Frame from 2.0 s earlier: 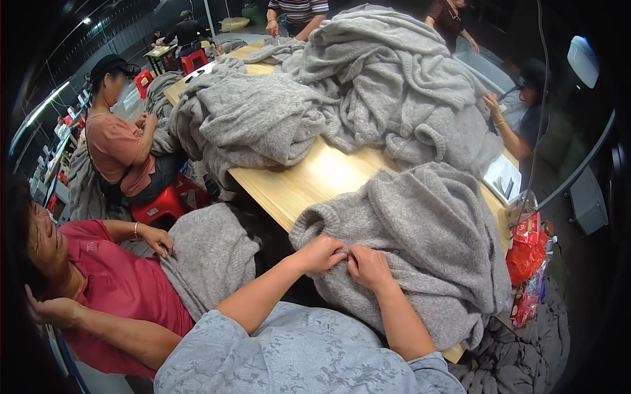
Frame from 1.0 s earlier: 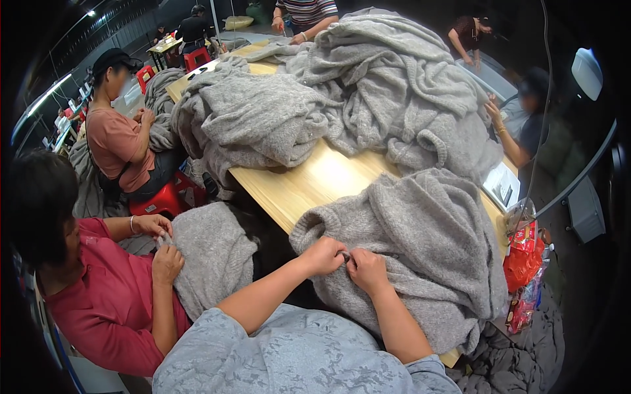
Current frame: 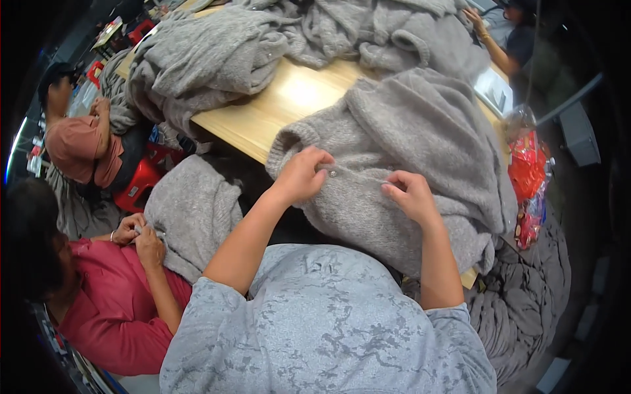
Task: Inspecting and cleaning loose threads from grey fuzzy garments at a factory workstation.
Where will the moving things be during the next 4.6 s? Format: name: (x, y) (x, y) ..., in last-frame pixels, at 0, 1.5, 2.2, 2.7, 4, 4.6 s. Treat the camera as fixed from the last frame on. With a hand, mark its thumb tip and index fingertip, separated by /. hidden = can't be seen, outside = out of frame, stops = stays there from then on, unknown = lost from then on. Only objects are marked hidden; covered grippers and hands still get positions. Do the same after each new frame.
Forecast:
left hand: (326, 175)/(330, 167) (355, 192)/(359, 186) (359, 176)/(364, 168) (357, 176)/(355, 173) stops
right hand: (385, 188)/(389, 184) (376, 166)/(375, 161) (370, 168)/(371, 170) (364, 178)/(368, 170) (373, 172)/(372, 175) (368, 175)/(368, 172)

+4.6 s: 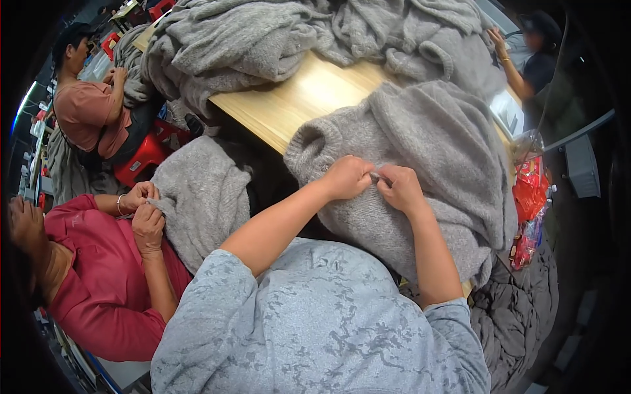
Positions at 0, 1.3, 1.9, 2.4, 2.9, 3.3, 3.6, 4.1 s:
grey fuzzy buttoned cardigan: (409, 172) (414, 179) (409, 164) (393, 169) (397, 164) (390, 157) (388, 153) (394, 166)
left hand: (369, 176)/(367, 176) (366, 176)/(364, 172) (340, 161)/(340, 154) (350, 167)/(358, 158) (350, 168)/(348, 164) (356, 166)/(352, 162) (362, 168)/(357, 166) (357, 180)/(360, 171)
right hand: (383, 177)/(383, 175) (166, 350)/(102, 340) (361, 228)/(358, 218) (425, 158)/(431, 141) (350, 174)/(357, 167) (359, 169)/(362, 168) (364, 170)/(364, 170) (368, 181)/(367, 174)

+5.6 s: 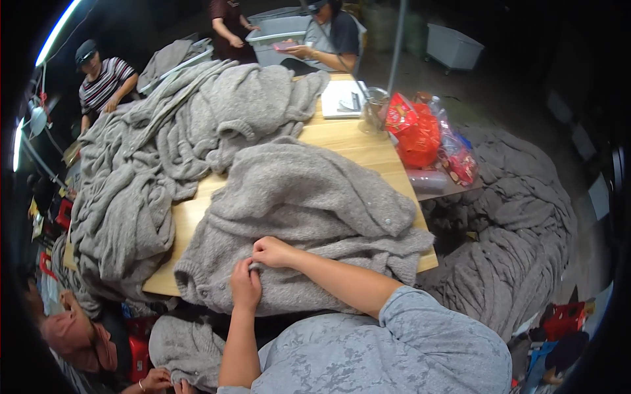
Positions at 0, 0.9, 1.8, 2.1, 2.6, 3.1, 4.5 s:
grey fuzzy buttoned cardigan: (301, 227) (286, 230) (277, 241) (274, 240) (272, 243) (268, 258) (282, 250)
left hand: (253, 271)/(252, 261) (256, 268)/(256, 264) (255, 267)/(258, 261) (259, 268)/(262, 268) (237, 266)/(222, 259) (183, 325)/(181, 305) (249, 298)/(234, 278)
right hand: (252, 259)/(258, 262) (259, 262)/(259, 258) (264, 258)/(263, 256) (262, 262)/(260, 261) (260, 251)/(255, 246) (297, 198)/(281, 183) (288, 278)/(283, 235)

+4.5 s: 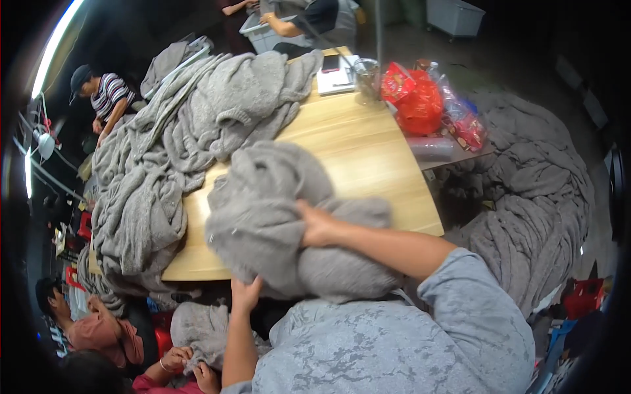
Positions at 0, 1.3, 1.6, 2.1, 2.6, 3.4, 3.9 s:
grey fuzzy buttoned cardigan: hidden hidden hidden (144, 226) (177, 214) (233, 236) (232, 233)
left hand: (258, 277)/(244, 259) (208, 228)/(196, 206) (197, 256)/(171, 245) (160, 217)/(144, 220) (310, 220)/(309, 212) (260, 276)/(251, 262) (323, 274)/(313, 255)
right hand: (290, 253)/(285, 212) (407, 179)/(407, 174) (355, 220)/(351, 213) (327, 253)/(323, 249) (267, 192)/(261, 199) (276, 204)/(259, 195) (278, 169)/(276, 169)

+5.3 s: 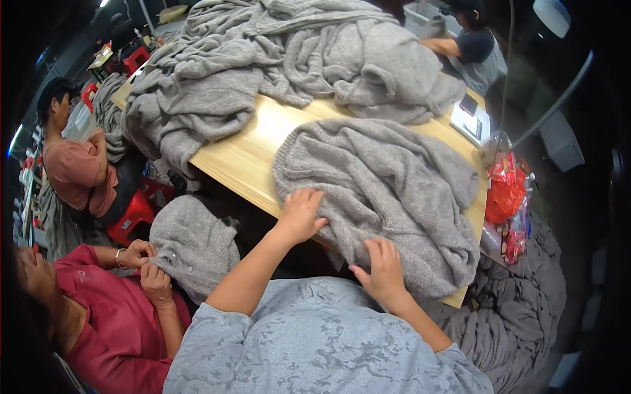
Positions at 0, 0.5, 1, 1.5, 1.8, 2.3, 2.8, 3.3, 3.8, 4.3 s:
grey fuzzy buttoned cardigan: (380, 197) (390, 217) (388, 207) (377, 202) (380, 200) (378, 205) (369, 204) (370, 208) (378, 207) (373, 206)
left hand: (321, 217)/(321, 194) (317, 253)/(304, 241) (292, 170)/(289, 163) (337, 152)/(343, 138) (326, 119)/(324, 120) (276, 123)/(282, 113) (301, 199)/(287, 187) (302, 238)/(302, 233) (307, 228)/(310, 226) (296, 211)/(299, 205)
right hand: (357, 268)/(363, 247) (351, 258)/(350, 232) (484, 255)/(485, 242) (444, 186)/(443, 180) (455, 171)/(454, 162) (494, 175)/(490, 163) (380, 250)/(379, 232) (354, 247)/(357, 234) (317, 228)/(324, 231) (316, 190)/(315, 186)

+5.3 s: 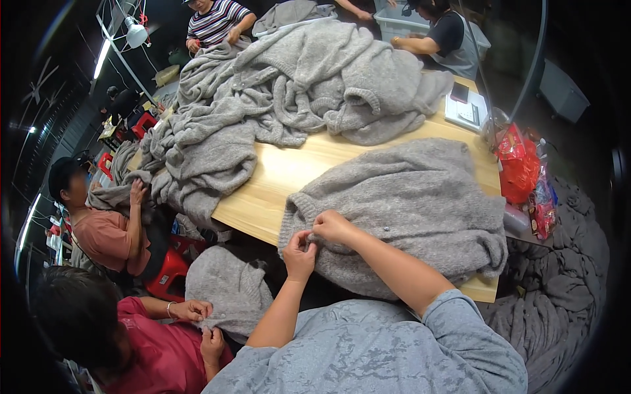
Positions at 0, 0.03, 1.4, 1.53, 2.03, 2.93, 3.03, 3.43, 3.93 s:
grey fuzzy buttoned cardigan: (394, 217) (394, 216) (388, 224) (388, 224) stops
left hand: (314, 241)/(309, 236) (314, 241)/(309, 236) (315, 232)/(309, 224) (314, 231)/(308, 224) (311, 238)/(311, 223) (339, 245)/(336, 243) (339, 247)/(337, 244) (340, 252)/(338, 246) (331, 251)/(334, 246)
right hand: (312, 227)/(321, 232) (312, 229)/(320, 232) (321, 237)/(321, 231) (320, 240)/(319, 233) (358, 252)/(359, 234) (349, 246)/(349, 240) (348, 246)/(347, 241) (348, 251)/(348, 244) (337, 235)/(338, 233)

